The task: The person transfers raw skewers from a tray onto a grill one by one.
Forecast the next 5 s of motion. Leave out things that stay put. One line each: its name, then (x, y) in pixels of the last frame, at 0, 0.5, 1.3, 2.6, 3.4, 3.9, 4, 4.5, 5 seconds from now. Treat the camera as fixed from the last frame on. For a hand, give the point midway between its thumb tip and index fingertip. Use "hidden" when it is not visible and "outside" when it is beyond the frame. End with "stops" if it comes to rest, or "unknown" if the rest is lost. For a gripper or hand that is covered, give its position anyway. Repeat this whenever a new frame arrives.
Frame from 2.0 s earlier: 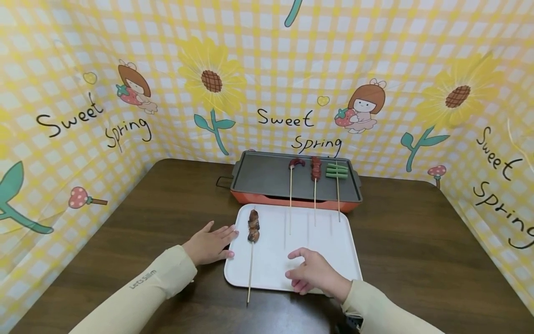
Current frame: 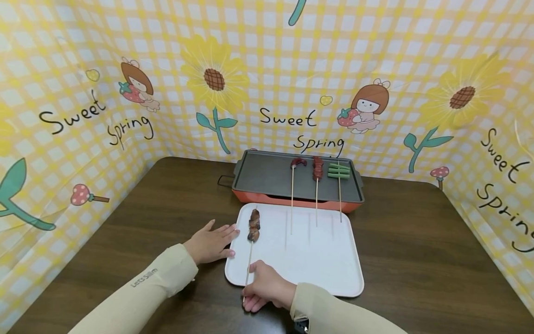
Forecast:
brown meat skewer: (254, 237) (250, 236) (248, 224) (266, 178) (275, 171) (275, 168) (276, 168) (277, 171) (277, 175)
right hand: (235, 283) (239, 284) (245, 274) (259, 218) (263, 203) stops

